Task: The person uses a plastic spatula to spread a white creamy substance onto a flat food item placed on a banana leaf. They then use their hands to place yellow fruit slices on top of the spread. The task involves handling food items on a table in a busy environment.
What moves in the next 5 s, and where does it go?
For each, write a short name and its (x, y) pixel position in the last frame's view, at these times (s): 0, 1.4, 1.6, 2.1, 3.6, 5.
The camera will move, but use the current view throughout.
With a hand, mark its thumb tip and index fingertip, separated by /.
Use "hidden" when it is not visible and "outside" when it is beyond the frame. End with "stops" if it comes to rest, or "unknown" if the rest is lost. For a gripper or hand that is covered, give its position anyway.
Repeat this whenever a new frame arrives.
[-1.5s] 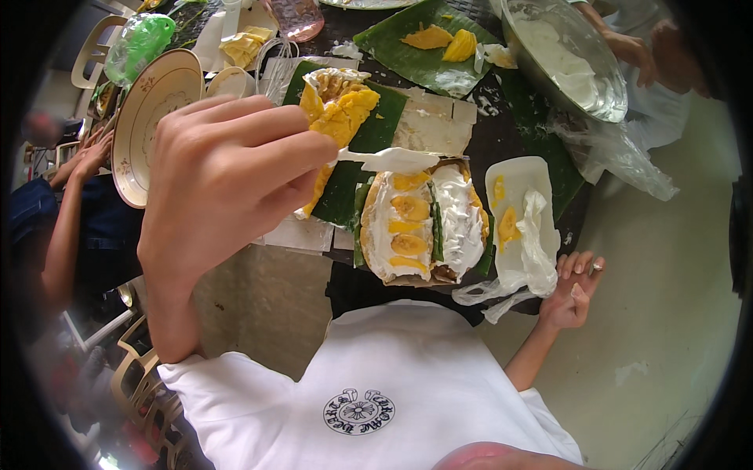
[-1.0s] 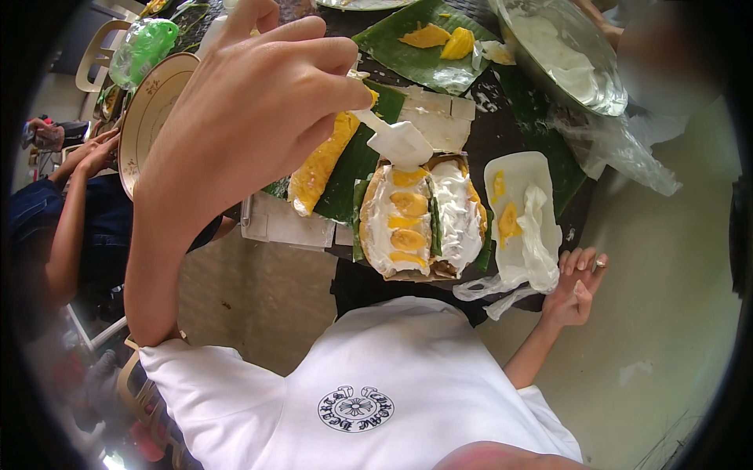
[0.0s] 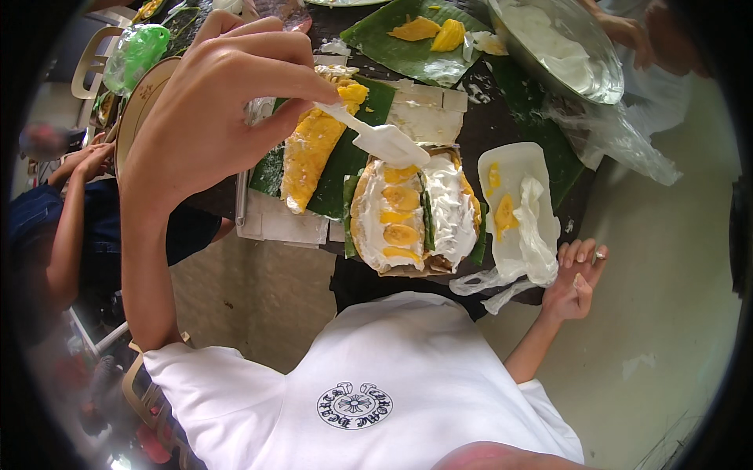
white plastic spatula: (367, 133) (356, 123) (357, 126) (365, 123) (475, 8) (358, 144)
left hand: (298, 101)/(325, 99) (270, 103)/(296, 89) (261, 110)/(289, 95) (266, 103)/(297, 90) outside (256, 140)/(307, 115)

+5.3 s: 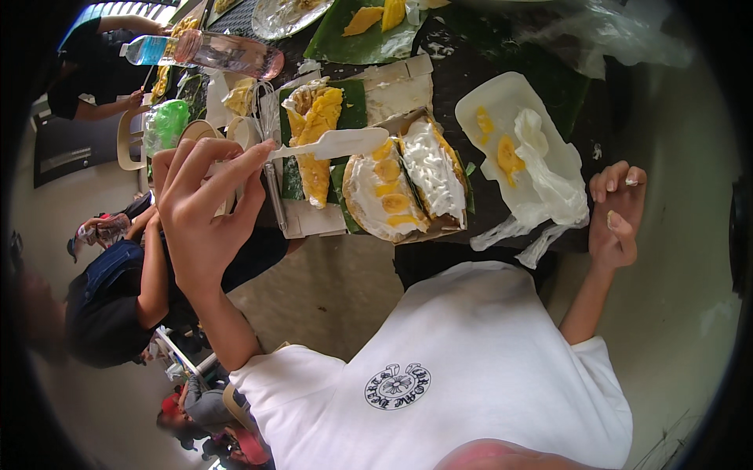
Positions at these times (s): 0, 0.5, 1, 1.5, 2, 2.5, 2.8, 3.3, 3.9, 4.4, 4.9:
white plastic spatula: (322, 146) (327, 143) (322, 141) (326, 137) (250, 101) outside outside outside outside outside outside
left hand: (249, 173)/(271, 144) (255, 166)/(276, 138) (251, 166)/(269, 137) (257, 160)/(277, 132) (203, 154)/(187, 128) (352, 10)/outside outside outside outside (299, 265)/(315, 249) (358, 232)/(383, 222)

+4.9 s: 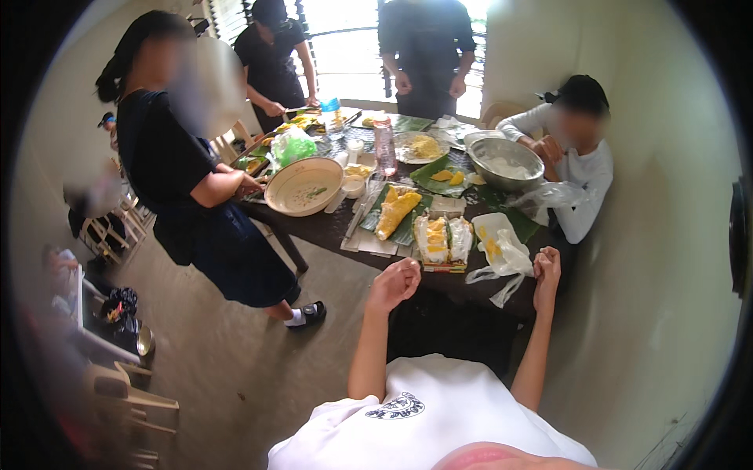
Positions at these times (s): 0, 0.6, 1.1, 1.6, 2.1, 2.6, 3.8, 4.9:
left hand: (394, 262)/(410, 265) (417, 259)/(425, 268) (401, 259)/(411, 274) (397, 260)/(411, 278) (369, 253)/(380, 279) (366, 247)/(376, 271) (370, 243)/(377, 271) (377, 242)/(384, 270)
right hand: (544, 257)/(543, 249) (549, 246)/(549, 240) (552, 248)/(548, 246) (546, 265)/(548, 258) (544, 268)/(549, 263) stops

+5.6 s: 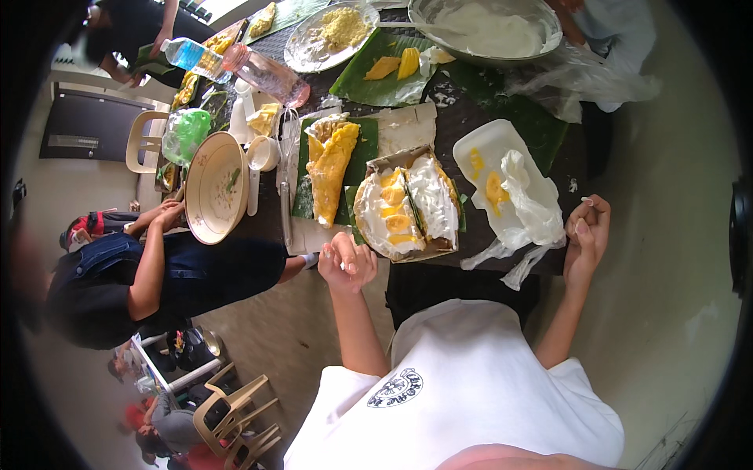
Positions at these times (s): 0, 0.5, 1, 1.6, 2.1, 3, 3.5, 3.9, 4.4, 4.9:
pinch of grated cheese: hidden hidden hidden hidden (330, 22) (317, 14) (393, 162) (425, 210) (420, 185) (423, 186)
left hand: (318, 250)/(345, 268) (286, 85)/(293, 72) (327, 23)/(324, 10) (330, 29)/(330, 17) (331, 25)/(332, 18) (311, 9)/(316, 7) (391, 171)/(392, 154) (412, 214)/(429, 201) (407, 190)/(424, 177) (413, 191)/(428, 180)
right hand: (579, 223)/(585, 197) (576, 225)/(582, 196) (569, 227)/(570, 197) (562, 228)/(561, 202) (563, 229)/(564, 200) (565, 225)/(564, 199) (569, 228)/(570, 197) stops

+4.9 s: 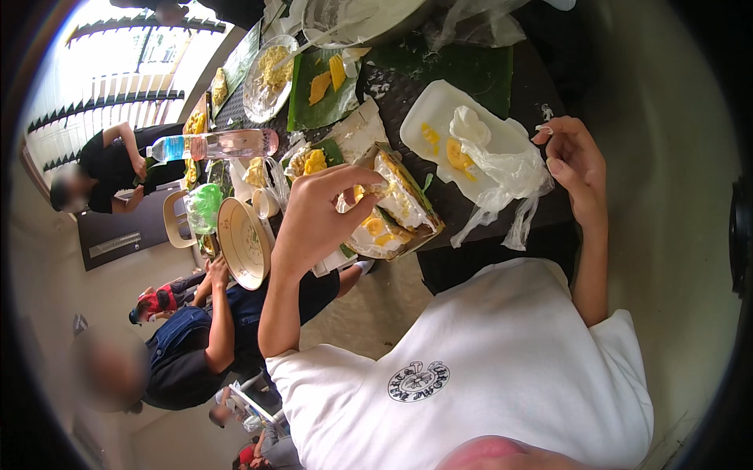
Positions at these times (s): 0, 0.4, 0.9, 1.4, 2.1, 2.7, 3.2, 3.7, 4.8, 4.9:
pinch of grated cheese: (379, 188) (367, 172) (384, 197) (395, 214) (385, 198) (383, 195) (365, 170) hidden hidden hidden
left hand: (372, 197)/(381, 181) (363, 182)/(368, 163) (382, 202)/(387, 187) (385, 221)/(397, 209) (378, 205)/(387, 192) (376, 202)/(381, 190) (362, 175)/(367, 162) (354, 163)/(350, 149) (284, 72)/(272, 77) (282, 72)/(272, 75)

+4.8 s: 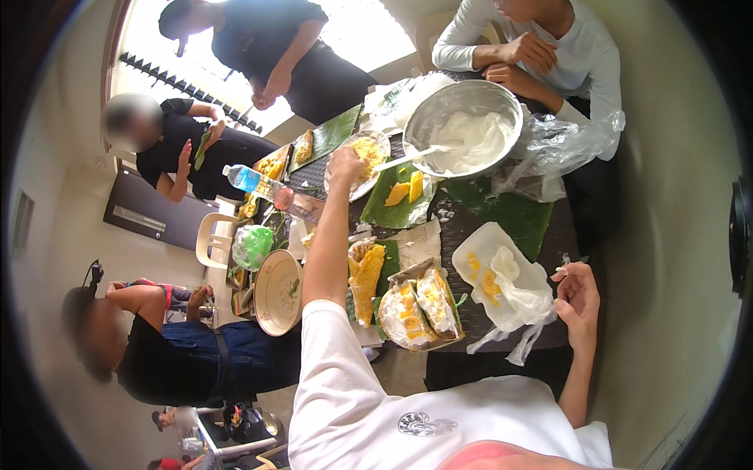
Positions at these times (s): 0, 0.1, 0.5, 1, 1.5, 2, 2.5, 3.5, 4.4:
pinch of grated cheese: hidden hidden hidden hidden hidden (359, 155) (353, 162) (421, 269) (438, 319)
left hand: (367, 162)/(355, 161) (365, 161)/(356, 159) (365, 156)/(357, 147) (370, 158)/(364, 149) (373, 158)/(367, 149) (363, 156)/(359, 151) (348, 164)/(352, 163) (416, 276)/(418, 263) (427, 320)/(440, 313)

